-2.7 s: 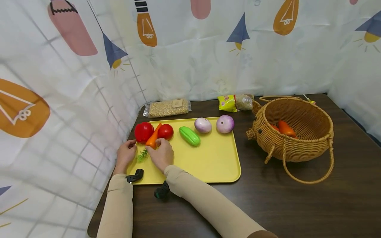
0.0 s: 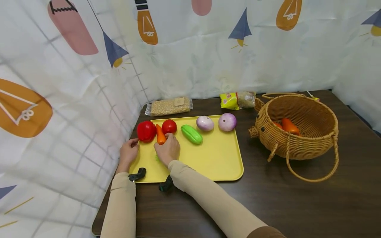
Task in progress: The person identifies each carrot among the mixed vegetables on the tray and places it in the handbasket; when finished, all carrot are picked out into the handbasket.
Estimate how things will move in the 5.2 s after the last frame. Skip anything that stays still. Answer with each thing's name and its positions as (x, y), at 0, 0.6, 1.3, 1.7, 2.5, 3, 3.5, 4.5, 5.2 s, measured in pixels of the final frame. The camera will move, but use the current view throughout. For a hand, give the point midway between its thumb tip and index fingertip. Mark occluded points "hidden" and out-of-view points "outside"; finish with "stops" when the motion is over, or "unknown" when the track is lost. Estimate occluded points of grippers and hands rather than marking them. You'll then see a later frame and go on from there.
orange carrot with green leaves: (161, 136) (167, 139) (172, 139) (185, 130) (212, 110) (232, 102) (260, 99) (297, 105) (290, 110)
right hand: (154, 139) (162, 141) (167, 141) (183, 130) (217, 109) (240, 99) (269, 93) (313, 96) (297, 103)

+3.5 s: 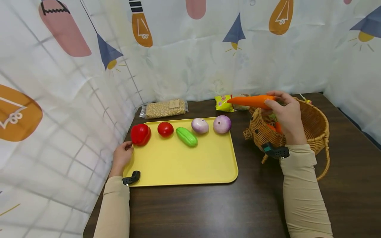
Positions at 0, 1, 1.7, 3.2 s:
orange carrot with green leaves: (253, 101) (289, 107) (283, 112) (276, 126)
right hand: (262, 96) (305, 99) (289, 106) (273, 105)

